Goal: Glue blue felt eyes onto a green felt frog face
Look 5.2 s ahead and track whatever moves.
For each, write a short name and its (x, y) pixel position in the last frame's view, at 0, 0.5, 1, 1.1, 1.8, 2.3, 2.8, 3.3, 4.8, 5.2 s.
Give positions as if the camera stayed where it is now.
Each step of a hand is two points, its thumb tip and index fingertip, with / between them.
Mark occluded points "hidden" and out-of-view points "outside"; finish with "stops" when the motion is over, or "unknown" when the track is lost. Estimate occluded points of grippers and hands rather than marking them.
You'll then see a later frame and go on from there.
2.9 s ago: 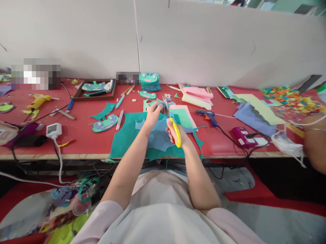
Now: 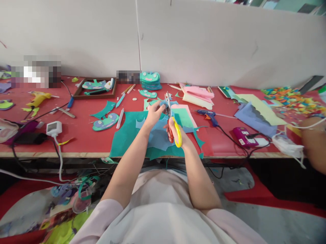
yellow and red handled scissors: (172, 120) (173, 120) (173, 119) (173, 120) (172, 121) (174, 121) (177, 121) stops
right hand: (169, 118)/(165, 129) (169, 118)/(164, 129) (169, 118)/(165, 128) (168, 117)/(164, 128) (169, 117)/(163, 127) (171, 118)/(167, 129) (172, 118)/(169, 130) (173, 120)/(172, 131) (172, 121)/(178, 130) (178, 123)/(182, 124)

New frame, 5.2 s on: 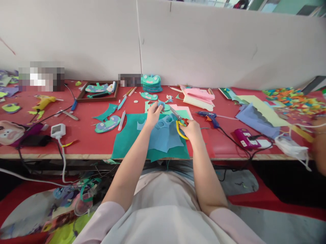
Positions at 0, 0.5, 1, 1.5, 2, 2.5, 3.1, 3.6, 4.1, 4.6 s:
yellow and red handled scissors: (179, 121) (183, 123) (192, 127) stops
small blue felt eye piece: (161, 105) (156, 106) stops
blue felt scrap with holes: (165, 121) (165, 121) (165, 121) (176, 104) (171, 116) (172, 110) (276, 216) hidden hidden hidden
small blue felt offcut: hidden hidden hidden hidden hidden hidden hidden (172, 117) (175, 110) (175, 110)
left hand: (163, 105)/(163, 108) (157, 105)/(158, 108) stops
right hand: (179, 124)/(183, 125) (180, 119)/(182, 119) (163, 124)/(164, 121) (177, 106)/(177, 106) (173, 115)/(175, 115) (172, 113)/(174, 112) (190, 108)/(181, 118) (167, 117)/(170, 114) (175, 115)/(174, 107) (177, 109)/(175, 109)

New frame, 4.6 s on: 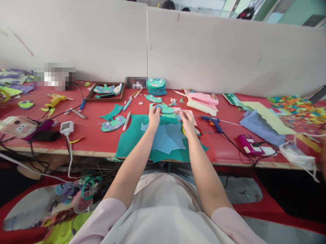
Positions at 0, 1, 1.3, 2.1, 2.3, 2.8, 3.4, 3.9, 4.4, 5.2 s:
small blue felt eye piece: (158, 108) (165, 107) (165, 108) (169, 110) (170, 110) (170, 111) (170, 112) (170, 113) (166, 114) (165, 113)
small blue felt offcut: (178, 113) (175, 115) (175, 115) (176, 116) (176, 116) (177, 115) (177, 116) (177, 116) (173, 118) (173, 120)
left hand: (160, 107)/(161, 110) (165, 107)/(166, 109) (164, 106)/(165, 109) (169, 110)/(170, 113) (171, 112)/(170, 115) (172, 113)/(171, 117) (172, 114)/(172, 118) (172, 114)/(171, 118) (167, 113)/(167, 117) (166, 113)/(166, 117)
right hand: (181, 112)/(178, 112) (173, 119)/(172, 116) (178, 114)/(175, 116) (174, 116)/(176, 117) (174, 117)/(176, 118) (174, 116)/(176, 118) (175, 116)/(176, 119) (174, 116)/(177, 118) (172, 119)/(173, 116) (173, 121)/(171, 120)

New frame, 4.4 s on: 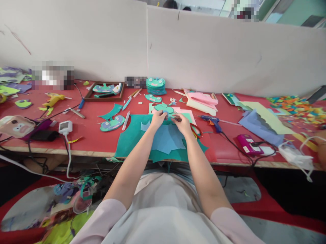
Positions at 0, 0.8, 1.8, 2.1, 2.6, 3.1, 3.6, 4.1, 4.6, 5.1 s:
small blue felt eye piece: (166, 113) (165, 113) (155, 110) (150, 104) (151, 104) (151, 104) (151, 104) (151, 104) (175, 114) (154, 109)
small blue felt offcut: (173, 117) (173, 120) (174, 120) (173, 120) (165, 122) (168, 120) (168, 119) (163, 123) stops
left hand: (167, 113)/(167, 116) (166, 113)/(166, 117) (156, 110)/(157, 114) (150, 104)/(153, 108) (151, 104)/(153, 108) (151, 104)/(153, 107) (151, 104)/(154, 108) (150, 104)/(153, 108) (176, 116)/(174, 118) (154, 108)/(157, 111)
right hand: (172, 118)/(173, 116) (173, 121)/(171, 119) (173, 121)/(171, 120) (172, 121)/(171, 120) (165, 123)/(163, 122) (166, 120)/(165, 119) (166, 119)/(165, 118) (163, 122)/(162, 123) (165, 121)/(164, 119) (173, 114)/(168, 119)

